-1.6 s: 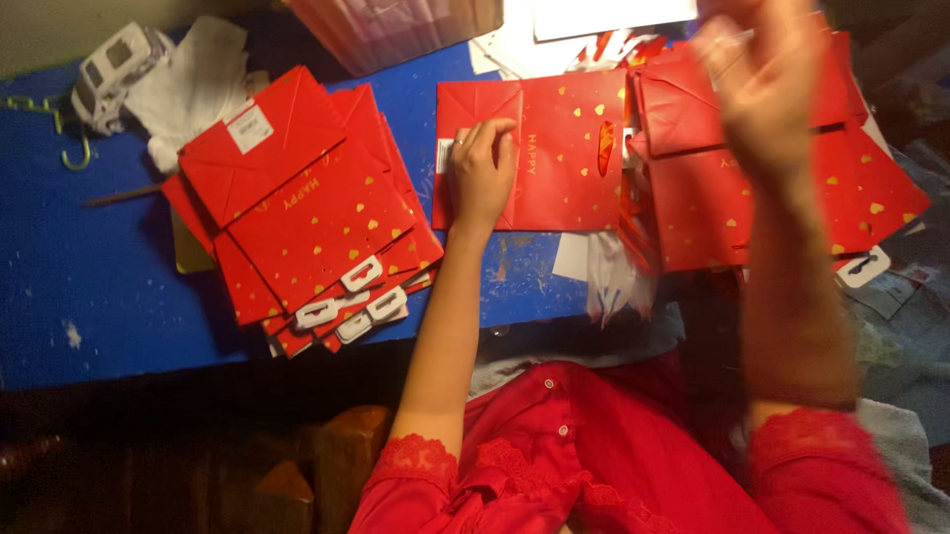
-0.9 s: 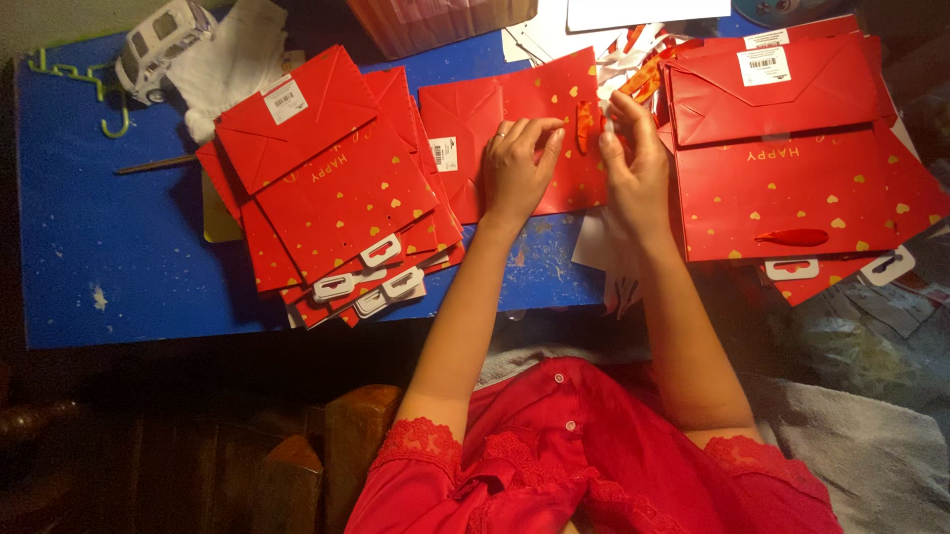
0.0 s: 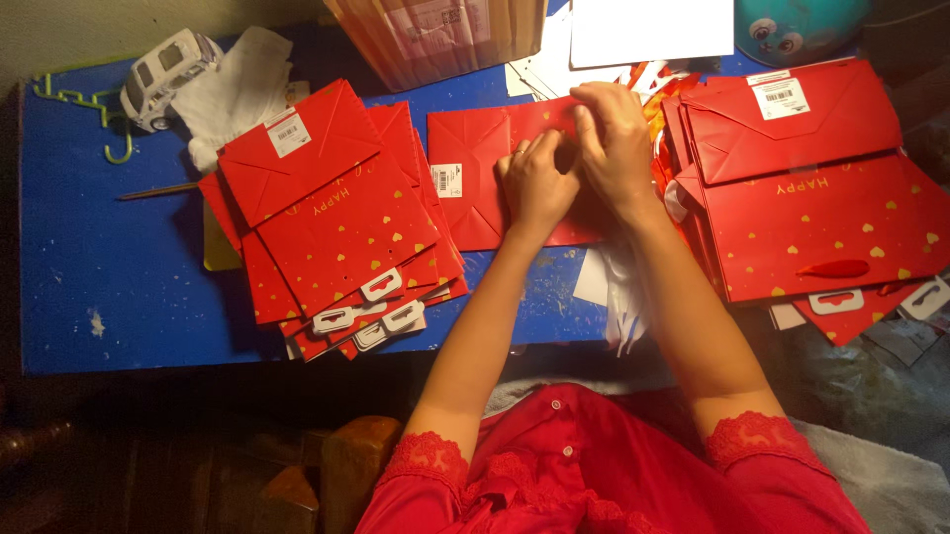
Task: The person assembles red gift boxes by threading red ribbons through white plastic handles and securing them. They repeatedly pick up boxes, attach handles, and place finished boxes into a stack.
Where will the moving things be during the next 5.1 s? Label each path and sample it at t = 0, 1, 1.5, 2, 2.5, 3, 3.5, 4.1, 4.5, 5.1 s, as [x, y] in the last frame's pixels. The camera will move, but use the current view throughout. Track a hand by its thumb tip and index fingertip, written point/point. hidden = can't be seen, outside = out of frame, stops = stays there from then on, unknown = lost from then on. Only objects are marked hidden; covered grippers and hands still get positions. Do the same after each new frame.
red gift bag with gold hearts: [517, 172] [502, 165] [501, 157] stops
red ribbon handle: [581, 173] [567, 130] [564, 124] [558, 109] [555, 120] [556, 119] [560, 140] [558, 154] [547, 135] [537, 129]
left hand: [579, 151]/[567, 144] [567, 132]/[554, 117] [548, 119]/[542, 117] [538, 111]/[531, 113] [529, 112]/[524, 115] [551, 118]/[540, 102] [553, 115]/[549, 112] [552, 116]/[547, 117] [535, 113]/[533, 116] [541, 111]/[535, 112]
right hand: [584, 106]/[582, 88] [570, 131]/[563, 114] [562, 130]/[565, 123] [564, 128]/[567, 113] [587, 112]/[587, 111] [584, 114]/[577, 101] [577, 123]/[577, 108] [567, 129]/[571, 120] stops

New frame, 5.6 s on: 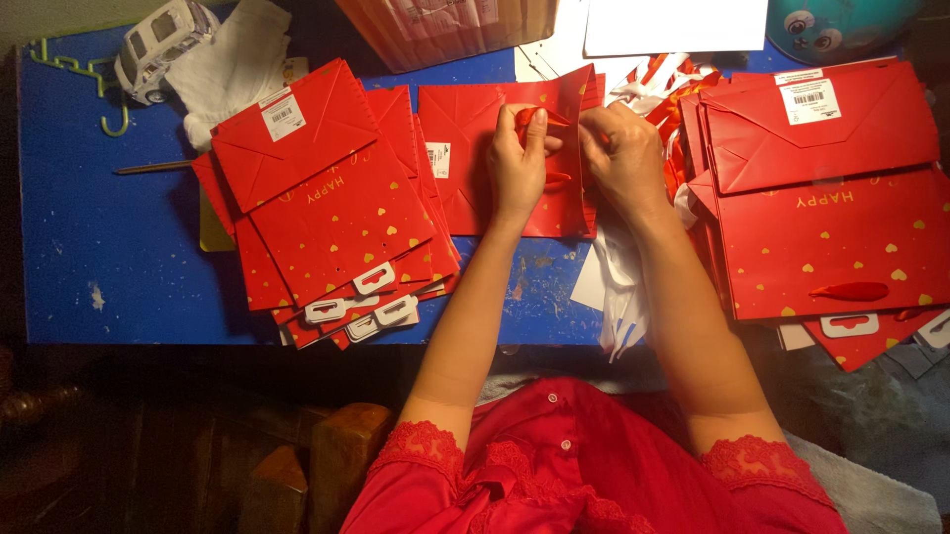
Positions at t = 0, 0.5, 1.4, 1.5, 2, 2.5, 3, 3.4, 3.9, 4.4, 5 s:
red ribbon handle: [534, 128] [534, 131] [521, 123] [529, 125] [532, 108] [535, 110] [536, 110] [551, 172] [480, 100] [461, 96] [463, 94]
left hand: [547, 110]/[541, 114] [543, 111]/[541, 113] [542, 110]/[521, 90] [548, 116]/[532, 88] [561, 122]/[559, 118] [567, 128]/[567, 110] [563, 126]/[563, 119] [539, 118]/[517, 104] [572, 166]/[556, 163] [560, 128]/[547, 131] [568, 131]/[555, 137]
right hand: [581, 127]/[583, 120] [582, 128]/[584, 122] [586, 126]/[593, 131] [588, 128]/[594, 132] [586, 130]/[582, 117] [584, 127]/[582, 115] [588, 125]/[590, 94] [590, 125]/[590, 88] [586, 120]/[581, 106] [578, 143]/[572, 127] [581, 139]/[581, 132]

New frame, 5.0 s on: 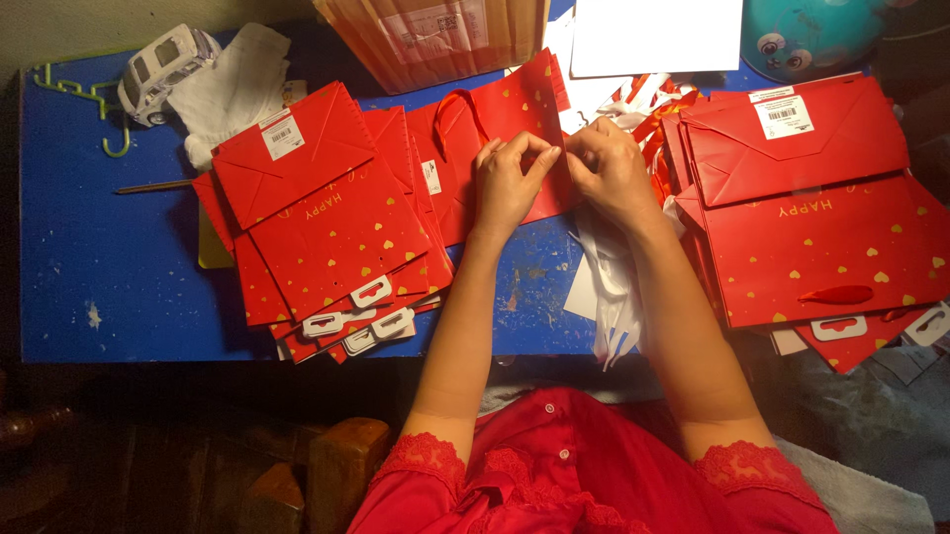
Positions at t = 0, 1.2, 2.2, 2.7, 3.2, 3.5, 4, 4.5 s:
red ribbon handle: [457, 114] [456, 127] [460, 156] [476, 133] [461, 140] [466, 146] [467, 144] [538, 162]
right hand: [571, 156]/[571, 149] [577, 145]/[576, 134] [565, 159]/[570, 149] [576, 150]/[572, 135] [578, 152]/[577, 146] [585, 146]/[581, 138] [569, 160]/[566, 146] [584, 139]/[584, 131]

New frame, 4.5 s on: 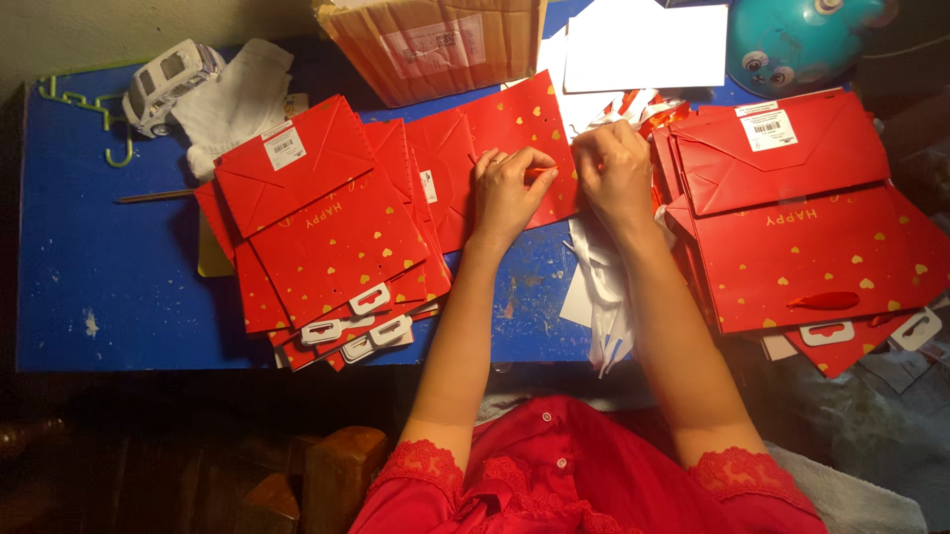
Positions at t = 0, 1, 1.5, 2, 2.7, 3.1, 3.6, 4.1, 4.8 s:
right hand: [578, 152]/[578, 144] [570, 171]/[568, 145] [582, 143]/[580, 137] [567, 170]/[562, 152] [569, 165]/[569, 148] [573, 164]/[572, 153] [571, 161]/[573, 158] [567, 163]/[571, 156] [564, 170]/[571, 163]

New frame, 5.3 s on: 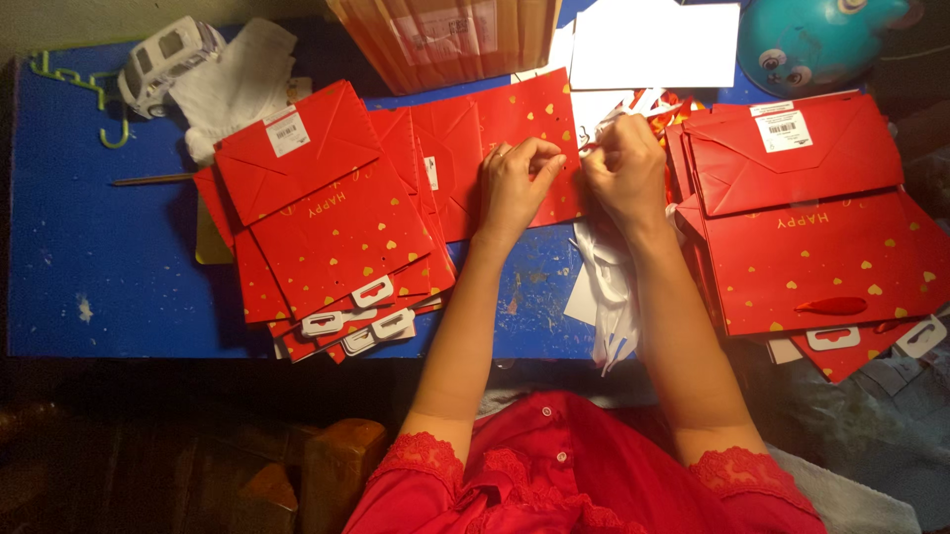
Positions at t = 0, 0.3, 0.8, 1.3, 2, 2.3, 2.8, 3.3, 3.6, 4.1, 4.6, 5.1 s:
red gift bag with gold hearts: [493, 160] [495, 162] [493, 176] [541, 205] [512, 204] [519, 183] [509, 168] [507, 169] [509, 171] [507, 170] [491, 158] [492, 164]
red ribbon handle: hidden [630, 134] [619, 178] hidden hidden hidden hidden hidden hidden hidden hidden hidden
red ribbon handle: hidden hidden hidden hidden [594, 199] [587, 183] [577, 173] [567, 162] [552, 164] [555, 165] [547, 127] [542, 150]
left hand: [569, 157]/[555, 154] [592, 175]/[550, 124] [533, 183]/[531, 159] [465, 212]/[468, 190] [550, 213]/[554, 196] [559, 149]/[557, 142] [582, 137]/[563, 139] [562, 142]/[550, 144] [543, 136]/[540, 147] [558, 135]/[554, 138] [519, 119]/[520, 125] [553, 134]/[541, 126]
right hand: [601, 147]/[606, 147] [642, 133]/[646, 131] [623, 189]/[621, 145] [613, 208]/[610, 211] [603, 187]/[599, 175] [616, 130]/[610, 149] [608, 104]/[592, 106] [574, 135]/[568, 124] [568, 136]/[563, 139] [573, 136]/[571, 138] [585, 131]/[592, 149] [567, 128]/[562, 104]

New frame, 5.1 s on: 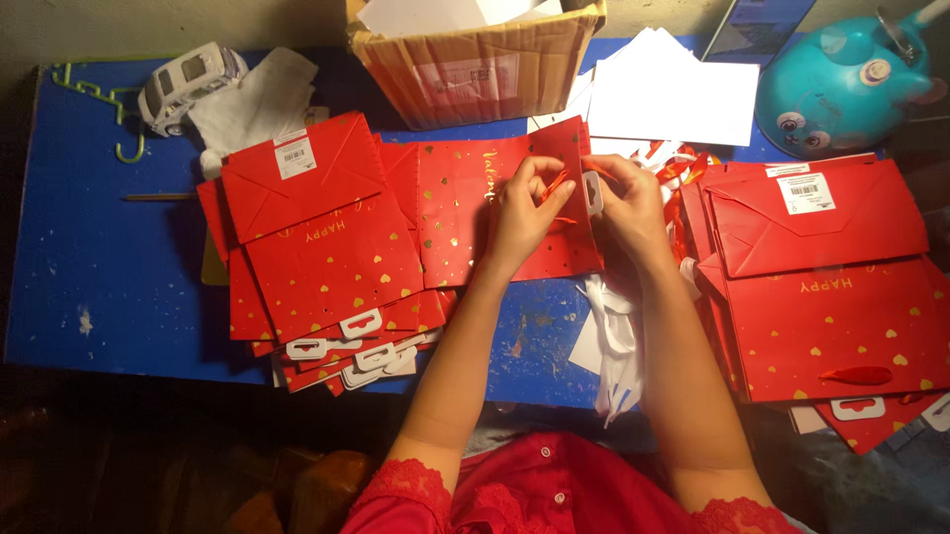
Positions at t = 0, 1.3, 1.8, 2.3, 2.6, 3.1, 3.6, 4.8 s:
red ribbon handle: [558, 196] [557, 207] [552, 183] [547, 188] [544, 191] [545, 189] [541, 181] [552, 184]
right hand: [585, 177]/[581, 152] [582, 178]/[578, 175] stops

